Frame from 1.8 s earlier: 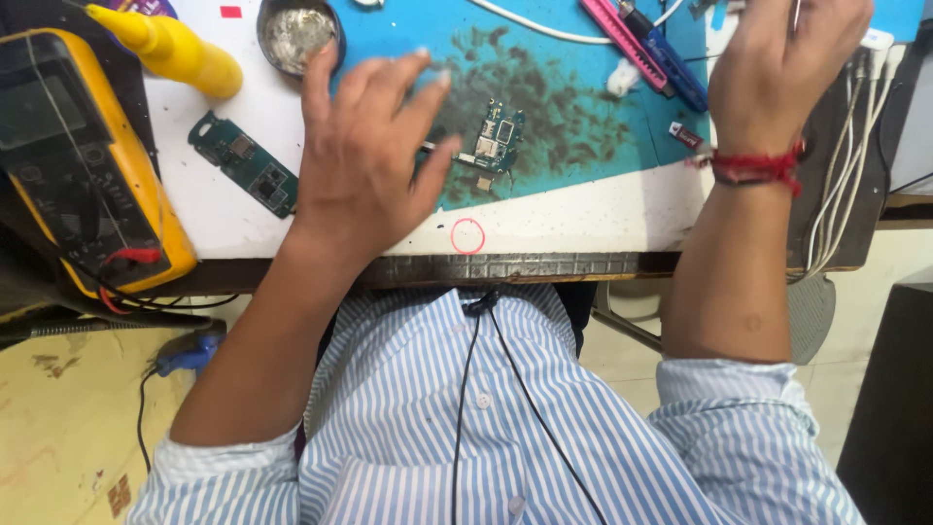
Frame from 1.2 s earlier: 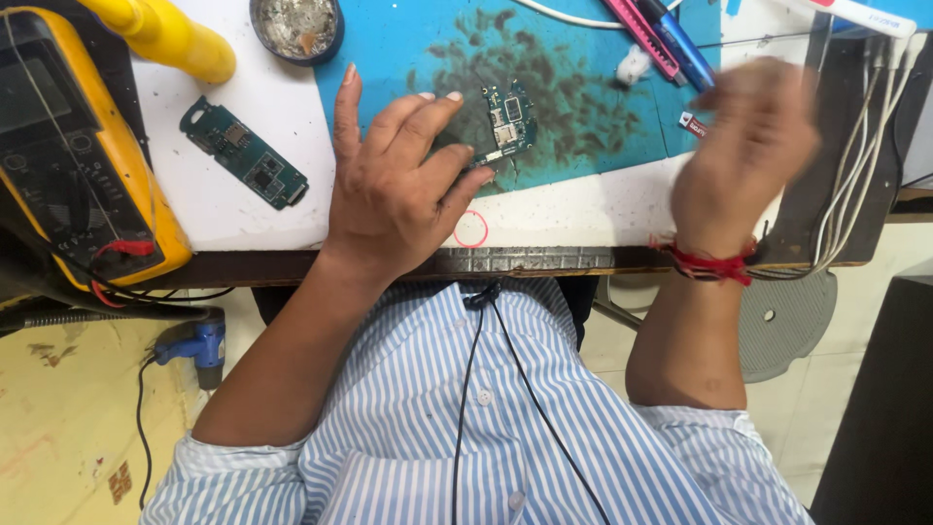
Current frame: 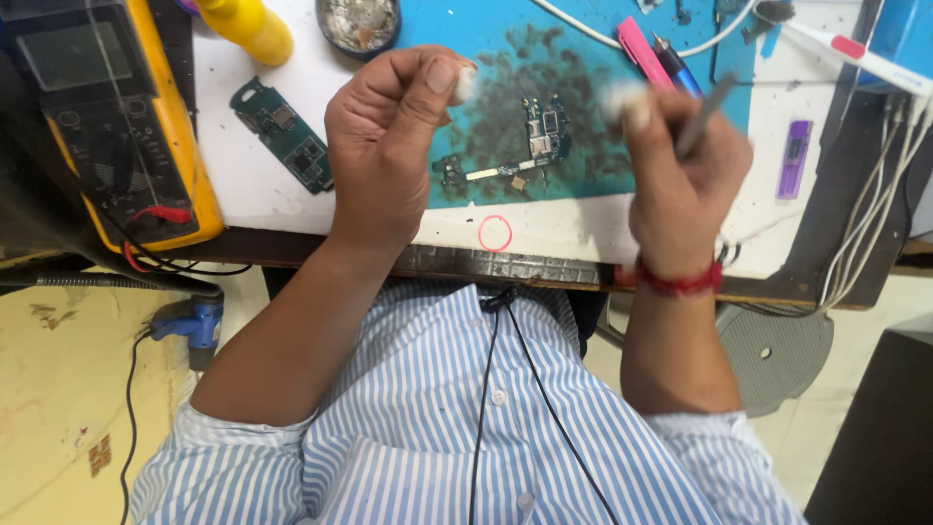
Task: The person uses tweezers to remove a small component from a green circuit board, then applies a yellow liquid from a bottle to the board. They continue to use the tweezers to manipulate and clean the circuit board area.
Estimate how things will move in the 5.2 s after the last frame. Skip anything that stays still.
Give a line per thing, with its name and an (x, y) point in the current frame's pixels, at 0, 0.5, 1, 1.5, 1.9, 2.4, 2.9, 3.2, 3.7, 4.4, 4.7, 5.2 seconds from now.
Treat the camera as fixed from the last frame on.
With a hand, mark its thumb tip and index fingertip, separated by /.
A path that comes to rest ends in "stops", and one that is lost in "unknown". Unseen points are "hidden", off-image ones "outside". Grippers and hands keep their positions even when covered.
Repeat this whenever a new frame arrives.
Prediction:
metal tweezers: (704, 115) (650, 39) (692, 119) (687, 154) (668, 168) (619, 157) (665, 172) (624, 174) (577, 196) (577, 196) (663, 169) (633, 171)
L-shaped green circuit board: (535, 149) (535, 149) (535, 149) (535, 149) (535, 149) (535, 149) (535, 149) (535, 149) (535, 149) (535, 149) (528, 140) (524, 116)
white cotton wad: (624, 105) (572, 72) stops
small cotton piece: (465, 83) (434, 90) (410, 84) (409, 100) (403, 106) (394, 112) (423, 135) (439, 149) (465, 170) (467, 175) (565, 130) (541, 130)
left hand: (441, 77)/(460, 85) (420, 85)/(423, 94) (401, 87)/(397, 43) (386, 101)/(402, 80) (358, 103)/(379, 128) (394, 119)/(405, 98) (407, 127)/(411, 97) (436, 155)/(414, 169) (470, 179)/(453, 160) (489, 195)/(457, 163) (484, 183)/(482, 130) (373, 125)/(272, 72)
right hand: (637, 113)/(626, 109) (633, 27)/(651, 9) (728, 83)/(652, 89) (741, 167)/(679, 130) (713, 183)/(664, 144) (658, 169)/(641, 147) (622, 156)/(638, 147) (593, 180)/(612, 145) (538, 200)/(550, 168) (540, 193)/(549, 171) (632, 160)/(640, 141) (602, 163)/(613, 145)

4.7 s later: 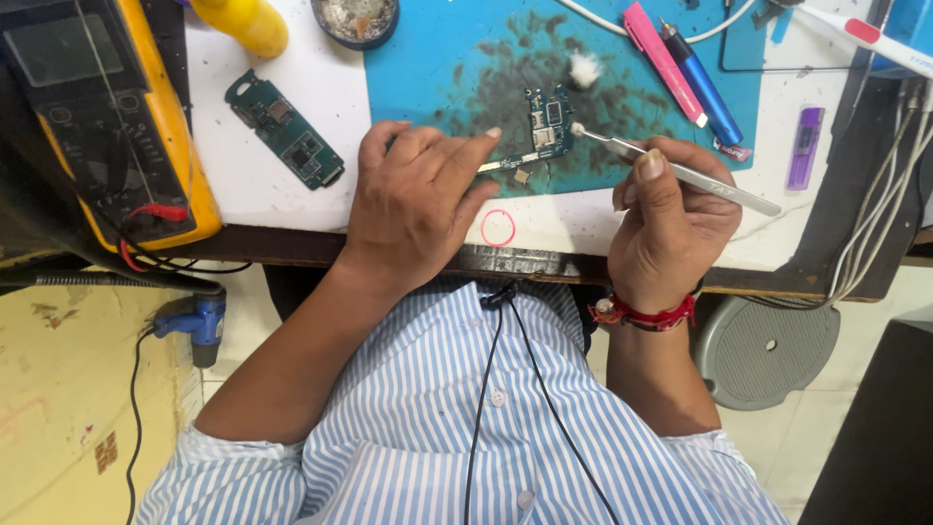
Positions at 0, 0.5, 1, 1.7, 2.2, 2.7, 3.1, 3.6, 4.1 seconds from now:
metal tweezers: (679, 172) (647, 172) (655, 166) (638, 160) (638, 158) (636, 160) (597, 184) (530, 204) (521, 198)
L-shaped green circuit board: (538, 140) (534, 114) stops
yellow squeeze bottle: (242, 20) (242, 20) (355, 38) (497, 46) (498, 51) (493, 52) (267, 11) (225, 29) (229, 25)
small cotton piece: (577, 130) (551, 129) (564, 122) (555, 119) (552, 115) (550, 116) (507, 145) (453, 157) (447, 146)
left hand: (492, 184)/(491, 131) (378, 126)/(271, 73) (387, 82)/(339, 19) (445, 42)/(474, 18) (447, 52)/(473, 27) (434, 46)/(473, 15) (310, 54)/outside (273, 83)/(118, 18) (437, 185)/(418, 127)
right hand: (648, 163)/(656, 143) (615, 164)/(626, 146) (625, 156)/(634, 140) (593, 148)/(608, 128) (594, 146)/(608, 125) (595, 147)/(608, 129) (558, 176)/(568, 158) (492, 190)/(495, 176) (486, 189)/(490, 171)

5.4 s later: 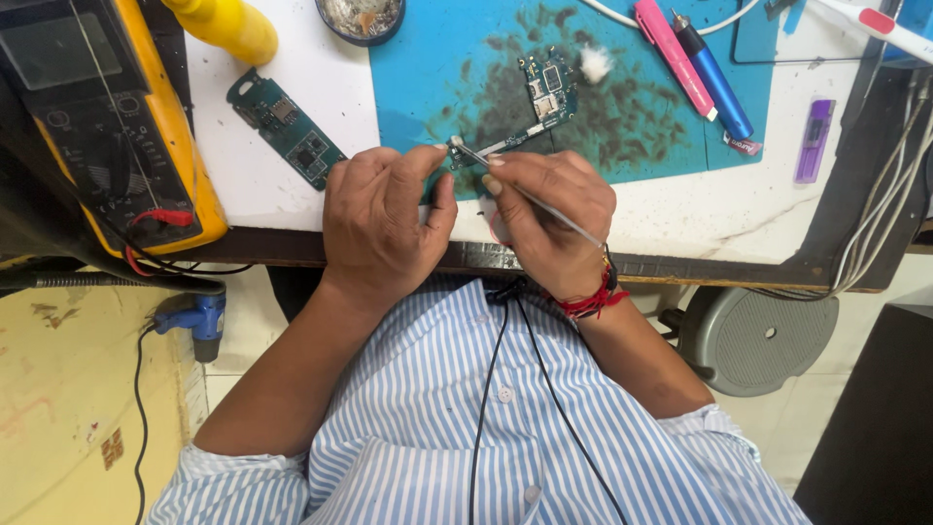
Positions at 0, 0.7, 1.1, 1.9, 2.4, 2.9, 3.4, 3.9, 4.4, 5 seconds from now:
metal tweezers: (531, 195) (526, 199) (532, 198) (557, 196) (578, 190) (582, 190) (589, 189) (592, 188) (573, 194) (570, 196)
L-shaped green circuit board: (539, 109) (539, 111) (542, 111) (549, 90) (557, 78) (553, 78) (553, 77) (553, 78) (555, 76) hidden
small cotton piece: (456, 141) (454, 144) (455, 147) (474, 150) (498, 143) (501, 141) (520, 131) (517, 133) (503, 137) (520, 121)
left hand: (447, 177)/(437, 147) (446, 178)/(435, 151) (444, 184)/(436, 150) (442, 196)/(457, 147) (451, 200)/(465, 154) (451, 197)/(477, 151) stops
right hand: (493, 179)/(500, 161) (494, 183)/(498, 167) (491, 187)/(497, 170) (515, 177)/(519, 166) (536, 172)/(544, 160) (552, 164)/(560, 153) (551, 169)/(558, 159) (551, 166)/(560, 155) (546, 175)/(549, 160) (544, 192)/(533, 172)

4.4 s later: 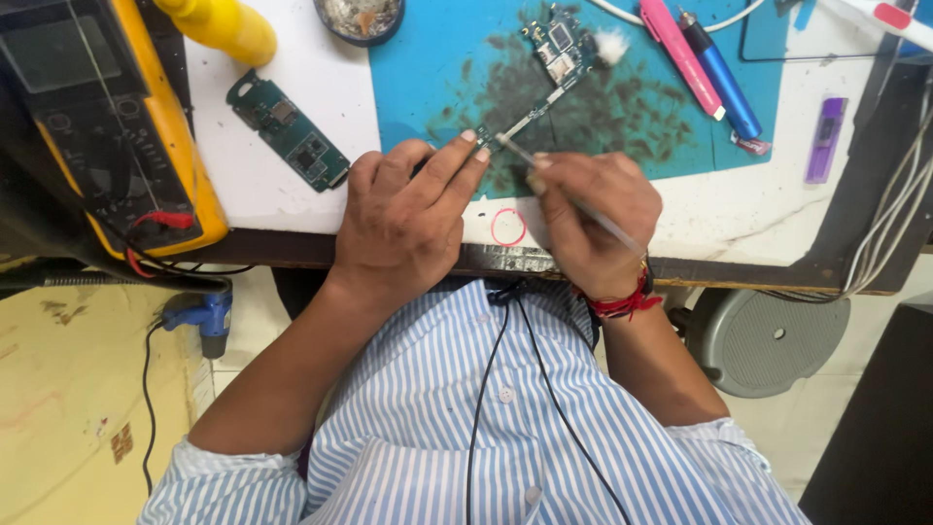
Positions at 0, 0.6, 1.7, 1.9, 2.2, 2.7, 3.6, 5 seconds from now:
metal tweezers: (573, 195) (570, 197) (590, 190) (601, 192) (576, 216) (538, 222) stops
small cotton piece: (501, 137) (519, 121) (550, 110) (560, 109) (517, 139) (493, 147) (492, 141) (482, 149)
right hand: (546, 175)/(549, 160) (544, 193)/(533, 173) (568, 185)/(559, 163) (576, 177)/(575, 161) (549, 202)/(548, 185) (525, 219)/(515, 191) (515, 216)/(505, 194) (519, 214)/(513, 190)

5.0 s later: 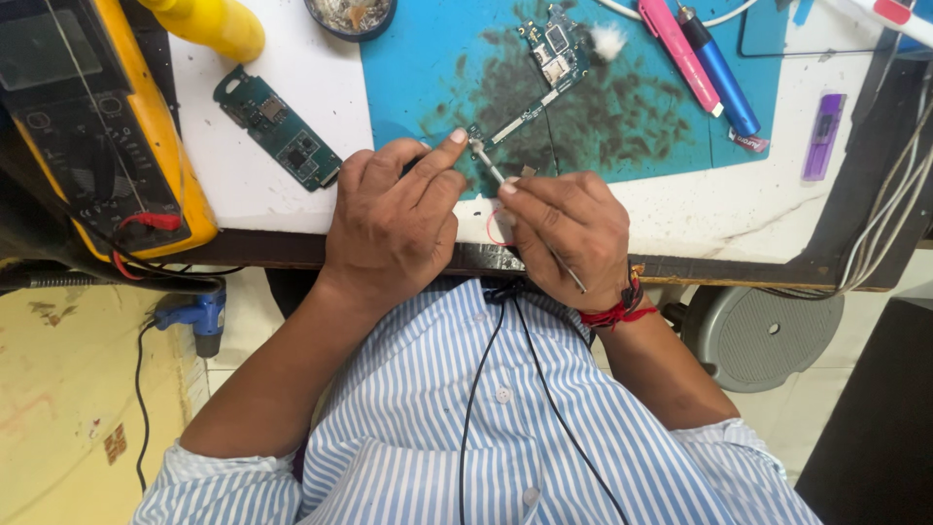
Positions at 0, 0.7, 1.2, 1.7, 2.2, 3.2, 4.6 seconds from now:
metal tweezers: (531, 219) (532, 210) (528, 205) (537, 220) (550, 220) (534, 225) (520, 217)
small cotton piece: (477, 146) (482, 136) (478, 129) (480, 145) (496, 146) (482, 148) (464, 142)
left hand: (443, 198)/(453, 179) (445, 201)/(454, 179) (444, 200)/(456, 180) (441, 202)/(454, 180) (441, 203)/(453, 181) (439, 202)/(451, 183) (428, 192)/(436, 159)
right hand: (514, 212)/(508, 188) (517, 206)/(508, 180) (507, 200)/(502, 172) (522, 210)/(513, 191) (530, 205)/(523, 185) (517, 215)/(512, 194) (498, 218)/(486, 190)

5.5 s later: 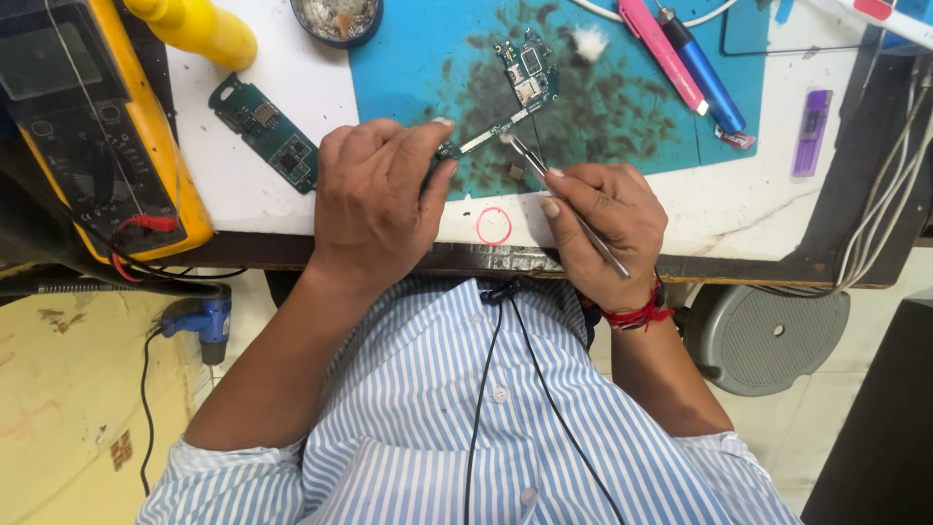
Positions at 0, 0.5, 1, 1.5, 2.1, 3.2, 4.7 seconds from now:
metal tweezers: (569, 207) (536, 218) (531, 219) (562, 192) (566, 189) (637, 175) (587, 238)
L-shaped green circuit board: (522, 96) (526, 97) (525, 98) (523, 98) (522, 99) (501, 99) (501, 99)
small cotton piece: (506, 137) (496, 137) (497, 143) (531, 107) (541, 102) (555, 122) (484, 195)
left hand: (452, 167)/(444, 124) (450, 169)/(443, 126) (450, 170)/(446, 129) (447, 168)/(445, 133) (449, 168)/(445, 135) (467, 191)/(449, 142) (495, 198)/(460, 190)
right hand: (551, 200)/(555, 174) (533, 218)/(522, 195) (528, 222)/(521, 199) (545, 195)/(540, 172) (553, 190)/(549, 167) (648, 175)/(635, 156) (547, 235)/(554, 207)

